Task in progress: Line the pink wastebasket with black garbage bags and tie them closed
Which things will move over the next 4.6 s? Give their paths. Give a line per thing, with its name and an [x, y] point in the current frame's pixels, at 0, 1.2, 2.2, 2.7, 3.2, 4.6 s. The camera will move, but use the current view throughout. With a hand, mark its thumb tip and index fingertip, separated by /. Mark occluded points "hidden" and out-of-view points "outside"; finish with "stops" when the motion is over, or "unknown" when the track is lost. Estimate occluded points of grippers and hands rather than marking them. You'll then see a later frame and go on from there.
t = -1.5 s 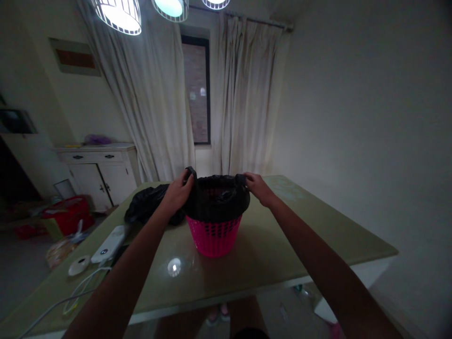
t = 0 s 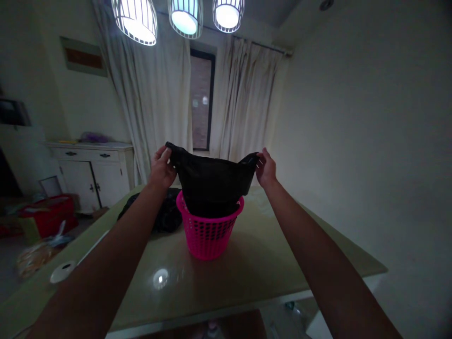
black garbage bag with trash: [212, 184] [203, 199] [205, 199] [202, 198] [201, 202] [201, 203]
left hand: [174, 148]/[166, 145] [182, 165]/[186, 172] [183, 178]/[187, 173] [187, 181]/[190, 167] [193, 183]/[193, 170] [189, 180]/[193, 179]
right hand: [259, 147]/[257, 155] [215, 207]/[210, 191] [236, 199]/[230, 182] [198, 173]/[196, 172] [191, 185]/[193, 180] [185, 192]/[189, 189]

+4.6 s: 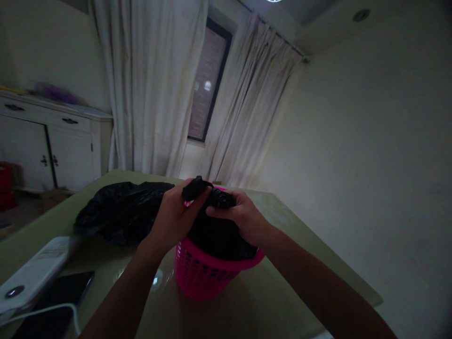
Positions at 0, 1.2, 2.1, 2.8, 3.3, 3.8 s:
left hand: [208, 190]/[210, 188] [208, 208]/[226, 192] [217, 201]/[216, 205] [195, 185]/[190, 181] [216, 253]/[207, 260] [182, 181]/[178, 186]
right hand: [205, 214]/[205, 203] [222, 190]/[219, 204] [216, 211]/[221, 199] [269, 242]/[261, 227] [240, 203]/[228, 192] unknown

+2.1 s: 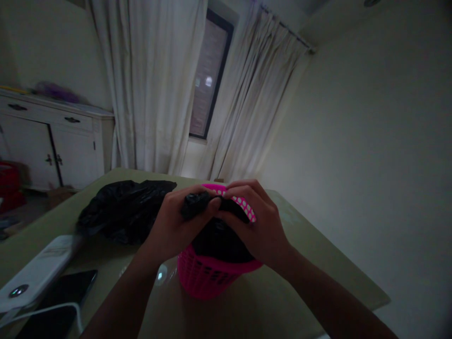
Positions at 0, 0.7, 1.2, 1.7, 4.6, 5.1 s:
black garbage bag with trash: [219, 231] [231, 228] [230, 223] hidden [307, 266] [307, 266]
empty black garbage bag: [124, 211] [124, 211] [124, 211] [124, 211] [249, 231] [232, 259]
left hand: [220, 201]/[218, 205] [196, 184]/[192, 179] [219, 255]/[209, 261] [183, 180]/[180, 185] [214, 203]/[222, 196] [187, 225]/[191, 231]
right hand: [218, 211]/[223, 199] [274, 243]/[266, 228] [243, 202]/[231, 191] unknown

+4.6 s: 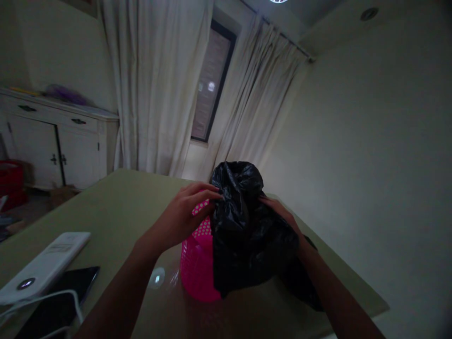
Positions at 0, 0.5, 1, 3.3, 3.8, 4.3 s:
empty black garbage bag: [247, 231] [228, 256] [217, 217] [212, 225] stops
left hand: [215, 203]/[222, 196] [190, 221]/[193, 228] [185, 205]/[177, 198] [189, 255]/[193, 254] [188, 252]/[193, 251] [185, 246]/[185, 256]
right hand: [264, 215]/[259, 199] [269, 240]/[270, 216] [247, 217]/[242, 218] unknown

